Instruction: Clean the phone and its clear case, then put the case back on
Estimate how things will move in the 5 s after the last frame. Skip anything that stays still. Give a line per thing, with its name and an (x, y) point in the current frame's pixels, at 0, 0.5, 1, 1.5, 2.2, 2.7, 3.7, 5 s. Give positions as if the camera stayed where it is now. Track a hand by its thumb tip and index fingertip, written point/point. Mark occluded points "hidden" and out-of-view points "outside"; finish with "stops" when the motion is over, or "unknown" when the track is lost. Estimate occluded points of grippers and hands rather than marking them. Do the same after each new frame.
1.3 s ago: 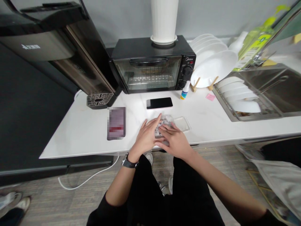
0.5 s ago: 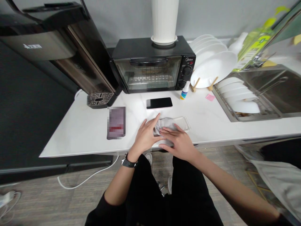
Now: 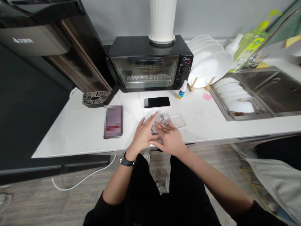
grey cleaning cloth: (161, 123) (170, 119) (173, 119) (177, 121) (173, 119) (175, 120) (168, 125) (176, 121)
right hand: (150, 141)/(154, 128) (161, 134)/(165, 121) (171, 132)/(172, 122) (177, 132)/(175, 124) (170, 132)/(171, 122) (175, 128)/(174, 122) (169, 137)/(167, 132) (175, 132)/(175, 123)

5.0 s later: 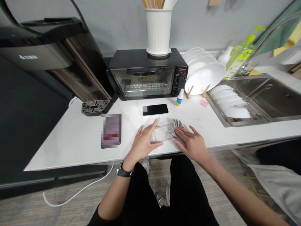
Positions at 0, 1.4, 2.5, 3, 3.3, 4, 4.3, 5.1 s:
grey cleaning cloth: (174, 129) (163, 132) (175, 128) (178, 130) (160, 136) (159, 136) (178, 130) (164, 133)
right hand: (173, 140)/(173, 130) (155, 153)/(158, 135) (172, 144)/(170, 130) (181, 141)/(176, 133) (155, 160)/(152, 141) (160, 160)/(155, 143) (181, 142)/(176, 132) (161, 150)/(160, 134)

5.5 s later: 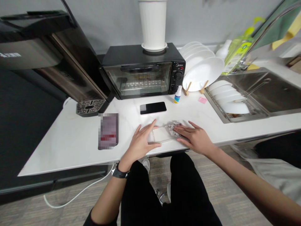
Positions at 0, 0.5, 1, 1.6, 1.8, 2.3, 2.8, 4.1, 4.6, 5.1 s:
grey cleaning cloth: (174, 129) (167, 134) (159, 134) (158, 135) (172, 133) (166, 134) (158, 137) (163, 137) (160, 136) (158, 136)
right hand: (176, 142)/(172, 131) (172, 150)/(168, 139) (155, 158)/(153, 142) (153, 159)/(152, 142) (175, 142)/(170, 136) (169, 148)/(164, 141) (157, 157)/(152, 141) (166, 153)/(161, 141) (158, 154)/(154, 140) (150, 159)/(150, 139)

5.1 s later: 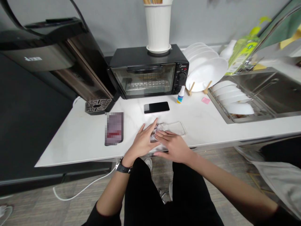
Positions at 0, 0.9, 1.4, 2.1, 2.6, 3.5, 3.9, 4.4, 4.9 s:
grey cleaning cloth: (160, 134) (173, 133) (161, 136) (197, 129) (185, 133) (160, 139) (168, 134) (172, 131) (176, 129)
left hand: (160, 142)/(158, 118) (160, 142)/(158, 118) (157, 142)/(158, 119) (163, 141)/(161, 129) (161, 134)/(161, 133) (155, 137)/(157, 146) (159, 137)/(161, 140) (158, 138)/(162, 139) (159, 137)/(164, 136)
right hand: (153, 156)/(153, 137) (176, 145)/(170, 138) (155, 152)/(155, 136) (204, 122)/(201, 124) unknown

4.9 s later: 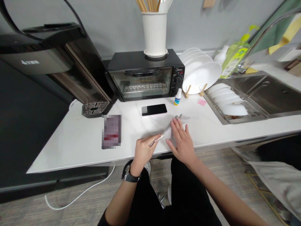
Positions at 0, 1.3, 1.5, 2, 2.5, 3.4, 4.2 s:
grey cleaning cloth: (174, 130) (157, 143) (167, 136) (158, 143) (157, 142) (175, 132) (157, 141)
left hand: (158, 139)/(162, 138) (156, 141)/(155, 149) (157, 141)/(158, 145) (156, 141)/(155, 148) (156, 142)/(154, 149) (159, 139)/(162, 138) (156, 142)/(156, 147)
right hand: (166, 141)/(170, 123) (154, 158)/(153, 139) (165, 148)/(164, 132) (156, 155)/(152, 140) (153, 157)/(150, 141) (170, 140)/(173, 123) (152, 157)/(150, 139)

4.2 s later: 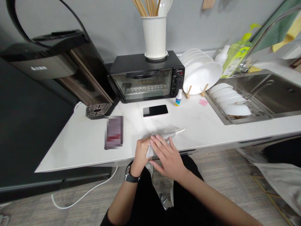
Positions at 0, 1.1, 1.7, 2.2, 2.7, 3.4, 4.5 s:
grey cleaning cloth: (158, 142) (159, 140) (159, 140) (166, 137) (170, 135) (157, 141) (155, 141)
left hand: (157, 143)/(157, 148) (156, 143)/(157, 148) (155, 142)/(157, 148) (155, 140)/(160, 142) (156, 141)/(161, 141) (155, 143)/(155, 149) (154, 142)/(154, 149)
right hand: (153, 158)/(151, 140) (152, 158)/(152, 138) (150, 160)/(152, 140) (158, 152)/(161, 132) (163, 146)/(166, 128) (149, 163)/(148, 141) (152, 158)/(150, 138)

